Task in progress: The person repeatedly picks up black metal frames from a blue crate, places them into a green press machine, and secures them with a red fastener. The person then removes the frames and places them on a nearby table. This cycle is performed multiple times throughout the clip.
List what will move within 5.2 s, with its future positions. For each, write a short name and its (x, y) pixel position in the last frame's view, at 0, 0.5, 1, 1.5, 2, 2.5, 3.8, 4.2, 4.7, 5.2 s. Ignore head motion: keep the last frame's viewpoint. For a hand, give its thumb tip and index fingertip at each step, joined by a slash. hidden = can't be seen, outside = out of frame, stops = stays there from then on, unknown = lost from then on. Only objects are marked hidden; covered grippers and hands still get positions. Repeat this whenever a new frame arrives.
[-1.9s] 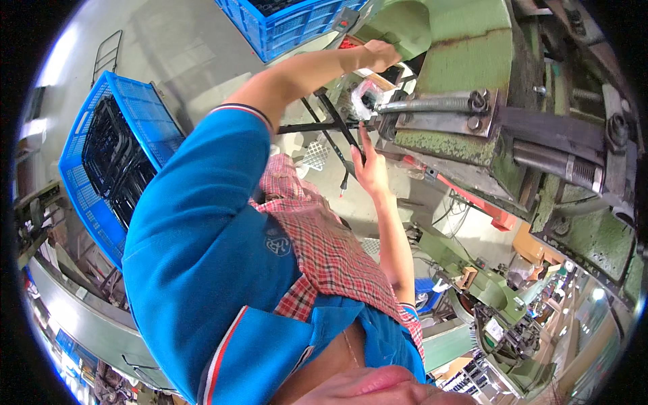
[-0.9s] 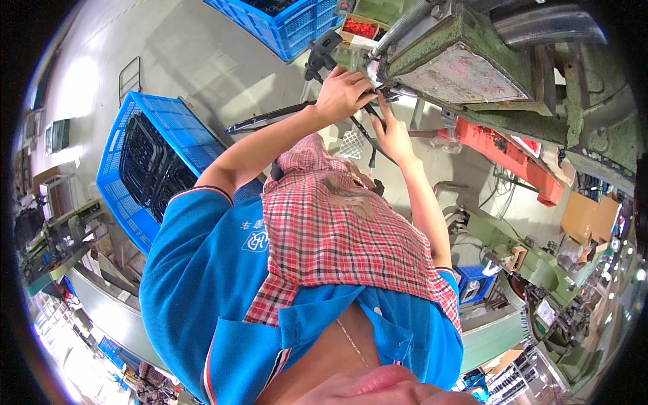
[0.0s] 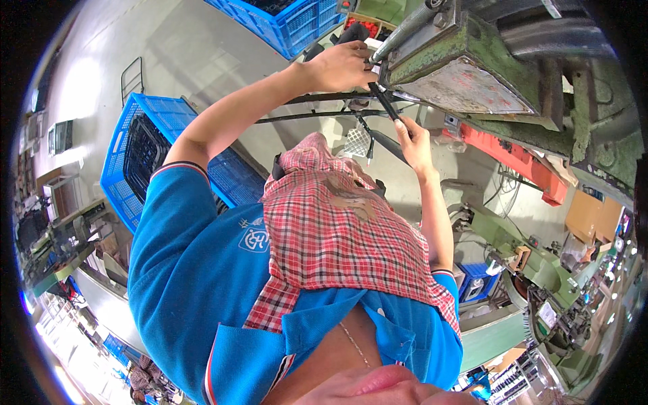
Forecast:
black metal tube frame: (349, 96) (349, 90) (344, 97) (348, 99) (348, 103) (350, 105) (350, 102) (356, 109) (361, 106) (349, 99)
left hand: (368, 87)/(367, 75) (316, 91)/(315, 79) (305, 106)/(308, 100) (308, 112)/(310, 104) (310, 115)/(312, 108) (309, 120)/(313, 112) (360, 16)/(362, 12) (371, 94)/(372, 83) (371, 100)/(370, 84) (307, 114)/(305, 106)
right hand: (396, 123)/(395, 121) (392, 124)/(392, 125) (390, 127)/(390, 134) (391, 127)/(390, 134) (392, 129)/(391, 132) (393, 133)/(395, 134) (391, 131)/(391, 132) (390, 128)/(392, 127) (392, 129)/(393, 127) (391, 126)/(388, 132)

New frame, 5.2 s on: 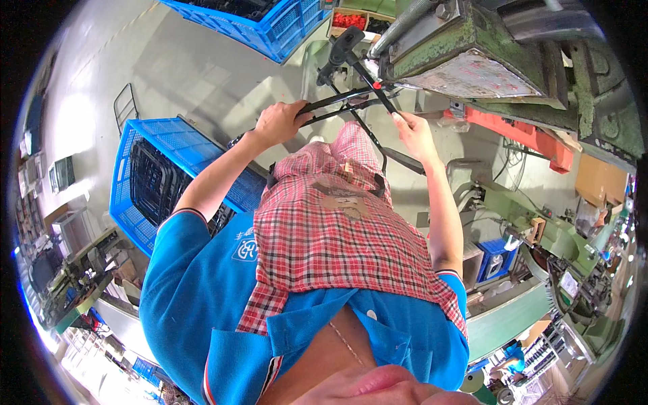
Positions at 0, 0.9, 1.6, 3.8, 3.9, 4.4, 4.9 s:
black metal tube frame: (349, 95) (354, 93) (490, 245) (511, 235) (512, 236) (513, 233) (524, 239)
small red plastic fastener: (377, 86) (381, 85) (517, 211) hidden hidden hidden hidden
left hand: (310, 116)/(307, 108) (306, 117)/(306, 109) (454, 236)/(447, 232) (531, 224)/(532, 224) (530, 223)/(530, 224) (539, 237)/(540, 236) (529, 247)/(534, 243)
right hand: (395, 117)/(392, 123) (400, 122)/(401, 123) (458, 269)/(478, 270) (513, 252)/(516, 251) (514, 252)/(517, 251) (510, 249)/(519, 247) (523, 247)/(527, 248)

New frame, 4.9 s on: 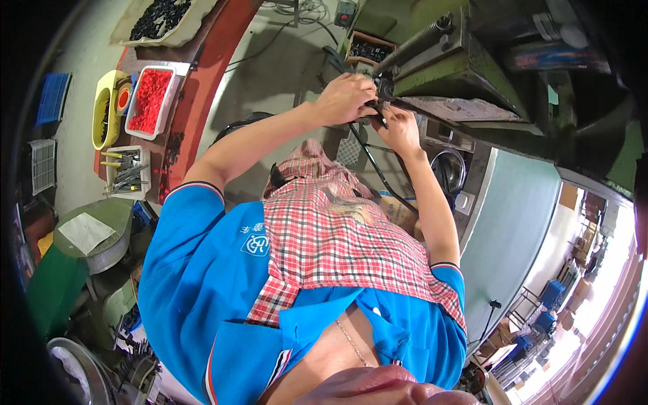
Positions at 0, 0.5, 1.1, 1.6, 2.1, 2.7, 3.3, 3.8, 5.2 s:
black metal tube frame: (356, 116) (355, 105) (358, 94) (355, 101) (354, 104) (352, 103) (360, 144) (524, 265) hidden
small black plastic fastener: (371, 69) (363, 89) hidden hidden hidden hidden hidden hidden hidden
left hand: (372, 114)/(370, 96) (341, 104)/(370, 92) (338, 94)/(373, 94) (349, 98)/(370, 95) (311, 107)/(297, 105) (310, 109)/(295, 110) (301, 153)/(287, 147) (491, 219)/(503, 211) (328, 147)/(330, 140)
right hand: (374, 119)/(380, 108) (376, 114)/(378, 101) (377, 107)/(378, 90) (377, 106)/(377, 95) (399, 166)/(406, 160) (402, 163)/(407, 159) (389, 208)/(395, 201) (493, 312)/(503, 309) (382, 104)/(380, 109)

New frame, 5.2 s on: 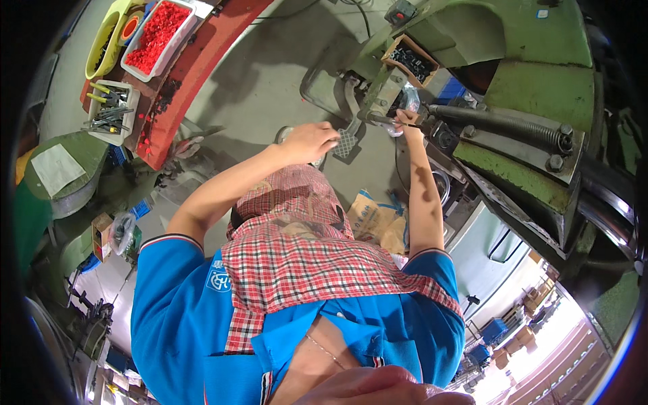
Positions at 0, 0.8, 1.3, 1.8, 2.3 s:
left hand: (334, 145)/(338, 137) (377, 180)/(381, 173) (353, 150)/(356, 147) (287, 187)/(289, 186) (303, 178)/(303, 176)
right hand: (399, 113)/(394, 117) (385, 169)/(376, 177) (389, 132)/(384, 130) (388, 106)/(392, 104) (411, 107)/(405, 107)

